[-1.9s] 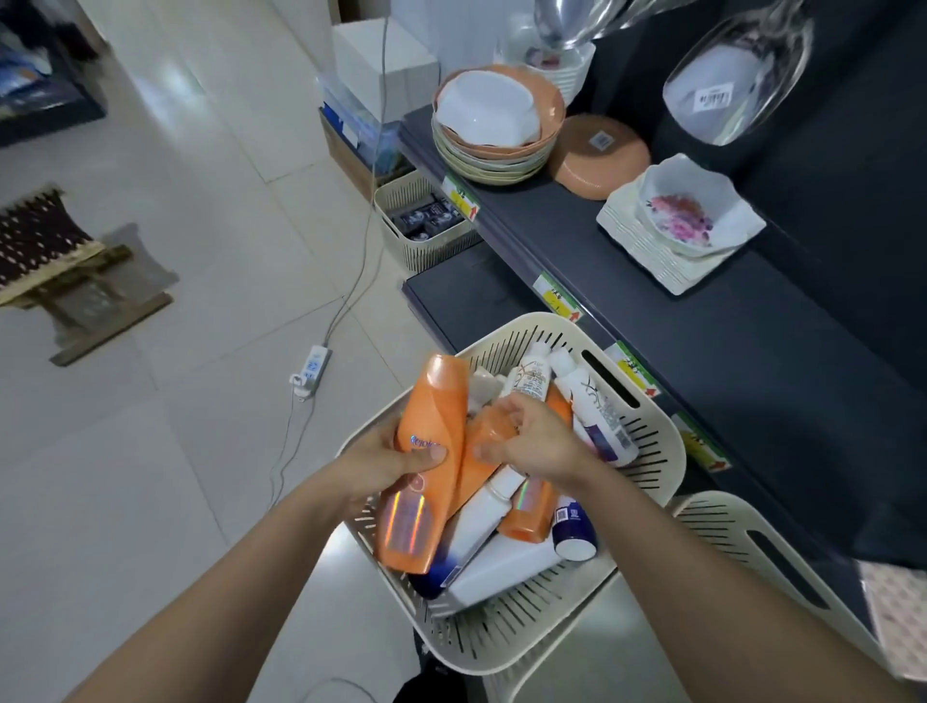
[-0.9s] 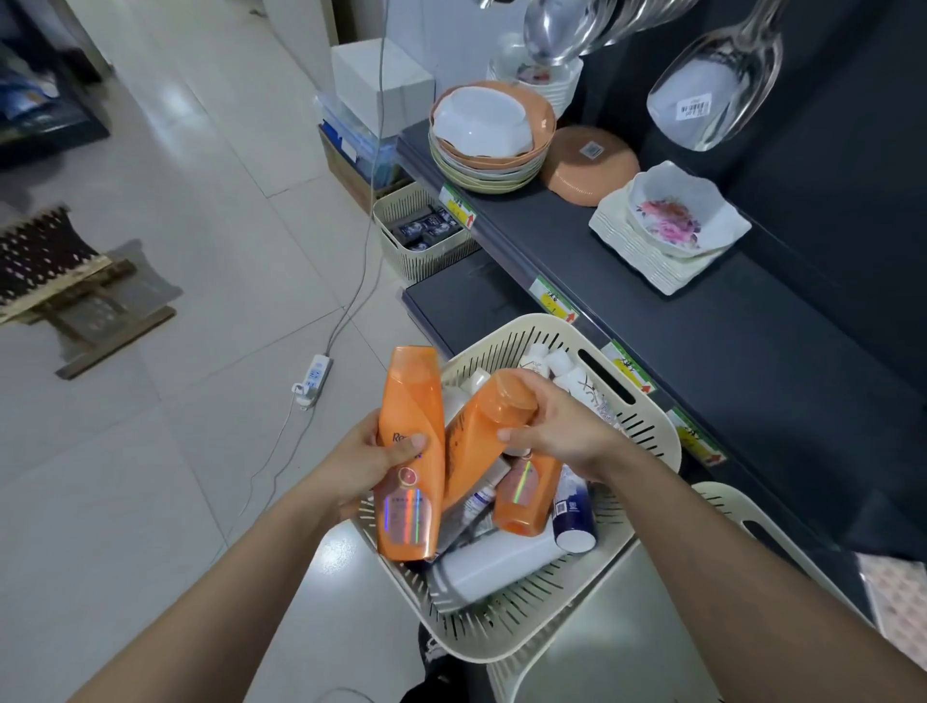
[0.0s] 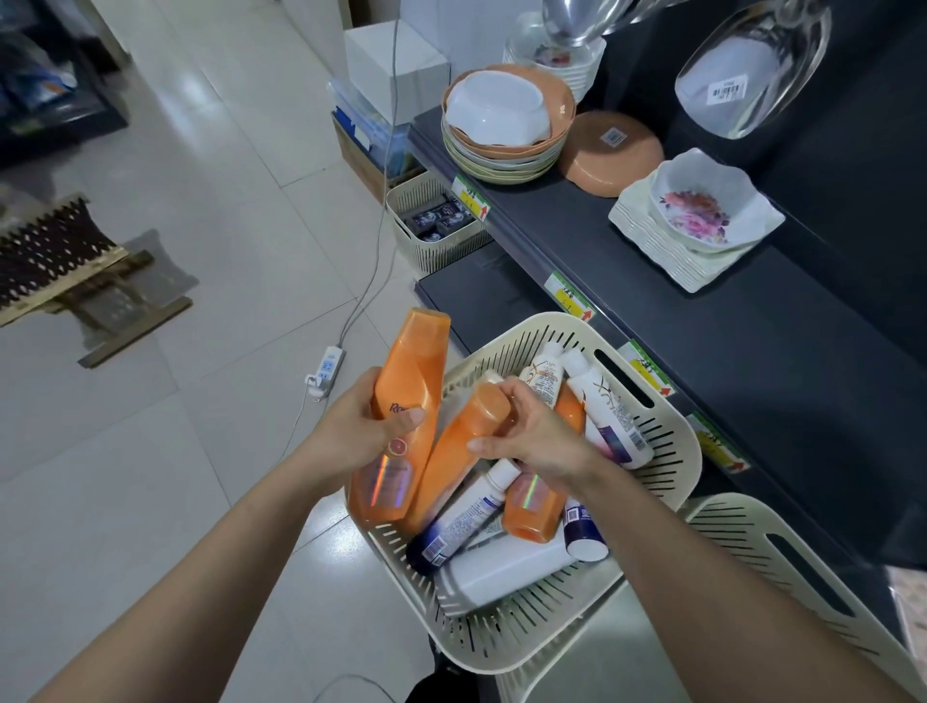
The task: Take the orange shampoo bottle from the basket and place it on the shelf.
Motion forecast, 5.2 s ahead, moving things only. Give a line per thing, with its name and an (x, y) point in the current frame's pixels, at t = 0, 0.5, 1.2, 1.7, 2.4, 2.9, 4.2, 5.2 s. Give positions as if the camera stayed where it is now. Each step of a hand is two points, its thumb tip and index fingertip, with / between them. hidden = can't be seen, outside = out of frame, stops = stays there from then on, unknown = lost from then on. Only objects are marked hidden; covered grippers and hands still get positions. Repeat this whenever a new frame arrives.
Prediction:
orange shampoo bottle: (401, 417) (398, 426) (484, 427) outside hidden hidden hidden hidden
orange shampoo bottle: (455, 455) (452, 465) (606, 447) outside hidden hidden hidden hidden
left hand: (422, 409)/(411, 384) (417, 421)/(404, 391) (482, 399)/(484, 402) outside unknown
right hand: (465, 450)/(478, 399) (440, 439)/(464, 422) (602, 416)/(622, 390) outside unknown

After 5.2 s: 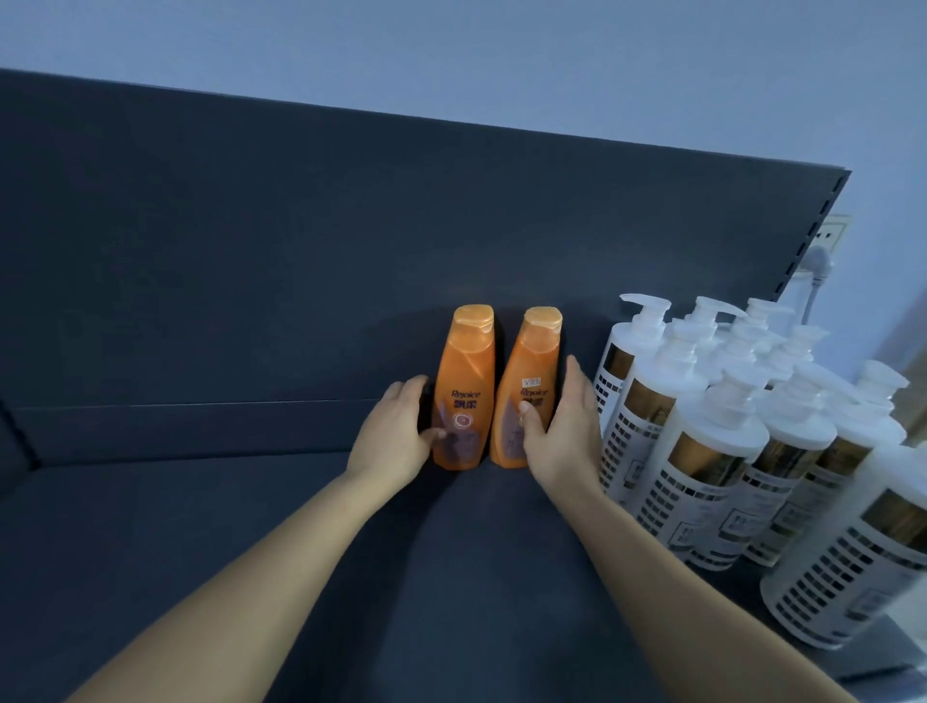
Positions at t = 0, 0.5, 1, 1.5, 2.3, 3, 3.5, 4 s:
orange shampoo bottle: (527, 387) (525, 429) stops
left hand: (445, 426)/(429, 375) (263, 592)/(232, 533) unknown
right hand: (525, 401)/(575, 355) (385, 558)/(388, 486) outside unknown

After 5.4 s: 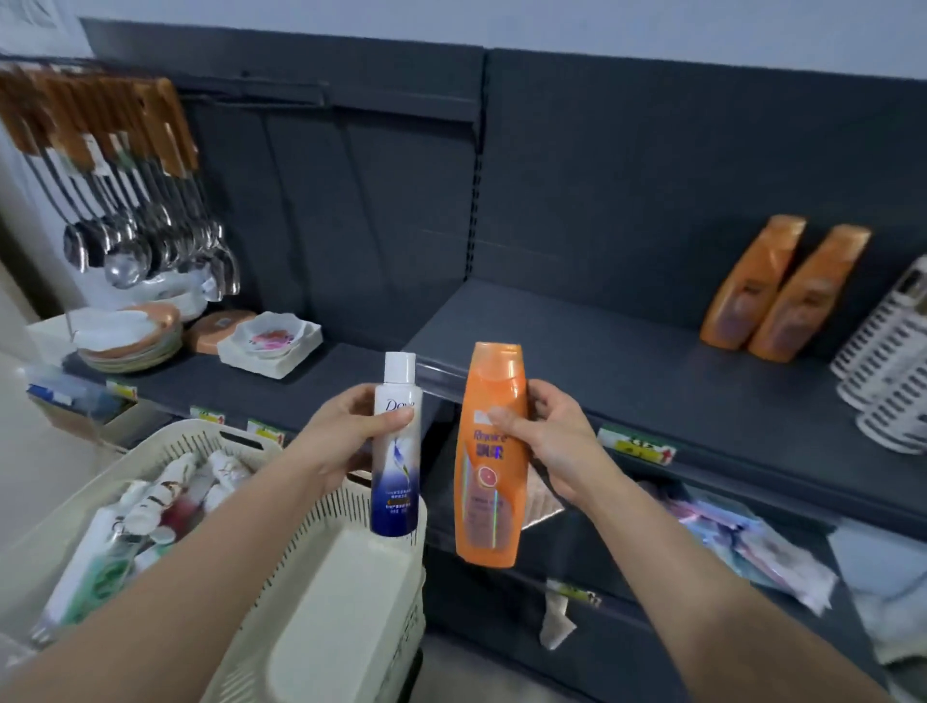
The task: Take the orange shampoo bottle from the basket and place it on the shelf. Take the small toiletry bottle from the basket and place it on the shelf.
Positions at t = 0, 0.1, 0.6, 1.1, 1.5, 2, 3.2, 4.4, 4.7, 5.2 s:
orange shampoo bottle: (491, 454) (530, 440) (688, 333) (789, 321) (806, 318) (811, 315) (815, 294) hidden hidden hidden
small white and blue Dove bottle: (395, 445) (435, 425) (593, 312) (679, 287) (695, 291) (691, 288) (697, 279) (692, 286) stops
left hand: (410, 416)/(405, 399) (454, 395)/(445, 377) (615, 296)/(607, 272) (700, 284)/(690, 254) (712, 289)/(703, 260) (706, 290)/(700, 258) (697, 280)/(682, 252) (303, 494)/(269, 457) (145, 560)/(119, 527) (61, 591)/(40, 565)
right hand: (486, 411)/(500, 385) (525, 397)/(539, 374) (692, 303)/(712, 279) (794, 301)/(822, 277) (815, 302)/(836, 278) (793, 312)/(837, 293) (796, 298)/(867, 262) (433, 453)/(427, 407) (311, 507)/(314, 468) (210, 524)/(224, 501)

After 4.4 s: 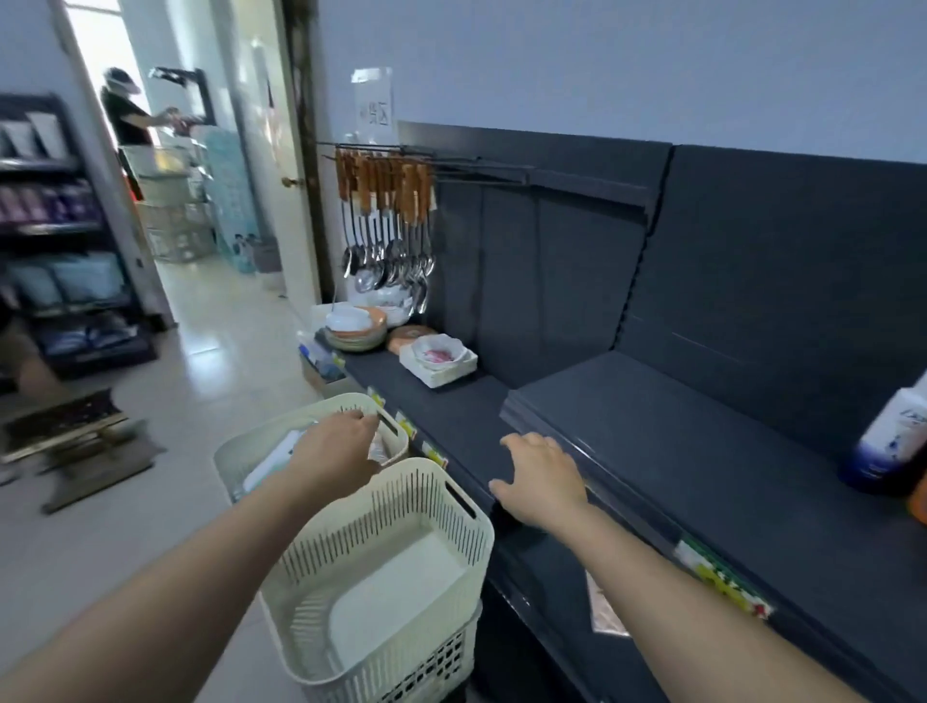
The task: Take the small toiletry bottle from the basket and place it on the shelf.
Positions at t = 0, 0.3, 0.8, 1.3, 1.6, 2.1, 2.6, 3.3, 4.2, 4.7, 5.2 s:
small white and purple Lux bottle: hidden (330, 439) (330, 439) (330, 439) (330, 439) (333, 433) (307, 430) (313, 416) (447, 384) (652, 404) (800, 417)
small white and pink Dove bottle: hidden hidden (342, 452) (342, 452) (342, 452) (337, 462) (333, 478) (351, 426) (489, 386) (729, 434) (878, 462)
left hand: (383, 460)/(375, 426) (285, 456)/(283, 431) (248, 459)/(248, 440) (282, 439)/(278, 430) (314, 437)/(312, 426) (318, 449)/(321, 434) (284, 442)/(297, 443) (310, 413)/(320, 421) (449, 391)/(465, 390) (654, 420)/(662, 411) (791, 445)/(805, 412)
right hand: (489, 477)/(503, 439) (387, 475)/(404, 450) (332, 461)/(347, 451) (332, 438)/(345, 425) (338, 437)/(353, 428) (340, 443)/(340, 449) (329, 465)/(327, 468) (338, 435)/(343, 428) (479, 385)/(502, 377) (703, 439)/(741, 424) (838, 469)/(888, 454)

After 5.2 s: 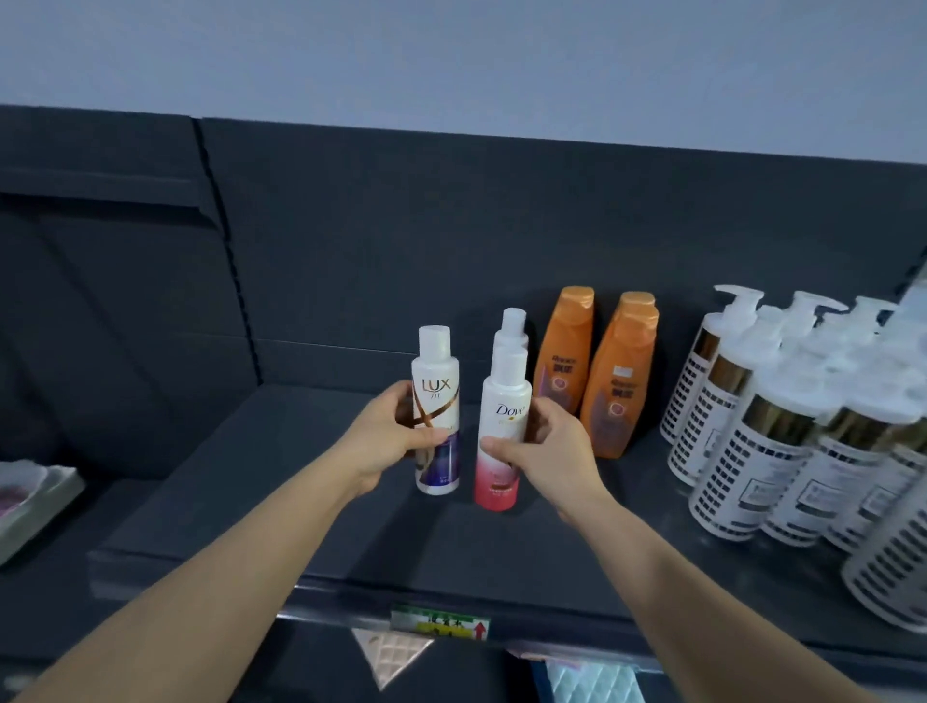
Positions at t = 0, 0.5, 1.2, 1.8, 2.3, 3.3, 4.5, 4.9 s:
small white and purple Lux bottle: (436, 410) (457, 376) (469, 366) (473, 354) stops
small white and pink Dove bottle: (501, 428) (514, 408) (510, 398) (507, 384) (514, 370) stops
left hand: (442, 439)/(440, 399) (459, 401)/(459, 366) (466, 387)/(462, 352) (398, 419)/(389, 385) outside/(37, 677) outside outside outside
right hand: (481, 445)/(506, 407) (494, 414)/(513, 385) (490, 400)/(512, 372) (476, 416)/(486, 387) (265, 665)/(257, 592) outside outside outside

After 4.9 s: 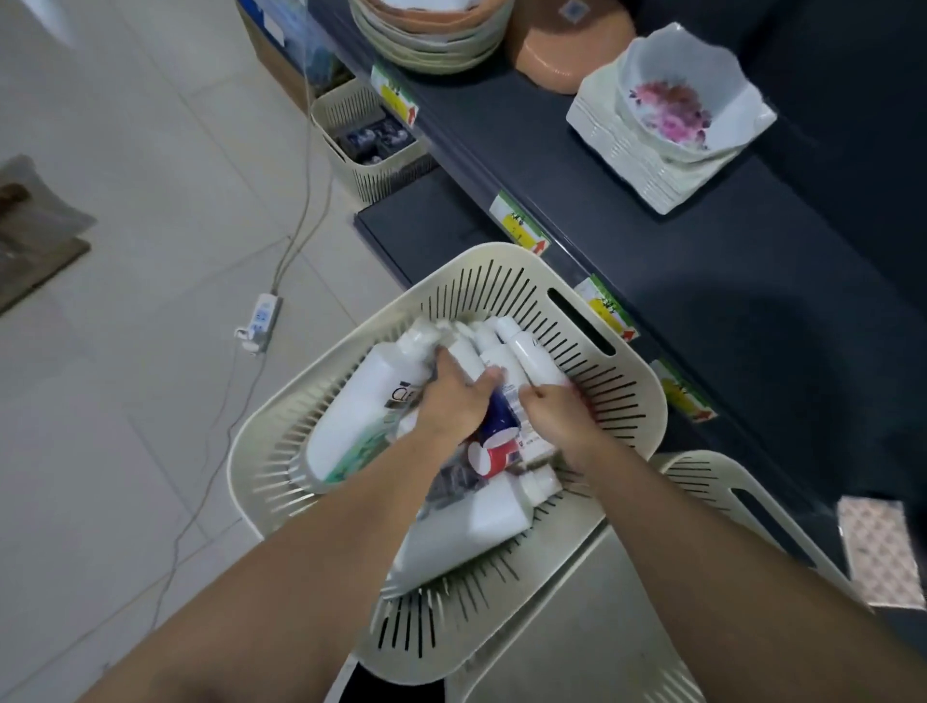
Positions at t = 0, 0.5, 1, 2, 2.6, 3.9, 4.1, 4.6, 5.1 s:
small white and blue Dove bottle: (482, 391) (468, 405) (511, 447) hidden hidden outside outside hidden hidden
small white and purple Lux bottle: (514, 391) (518, 419) (581, 417) hidden hidden outside outside hidden hidden
left hand: (495, 367)/(452, 353) (486, 426)/(476, 390) (543, 435)/(542, 423) unknown
right hand: (524, 384)/(521, 411) (498, 418)/(493, 414) (602, 383)/(555, 378) unknown

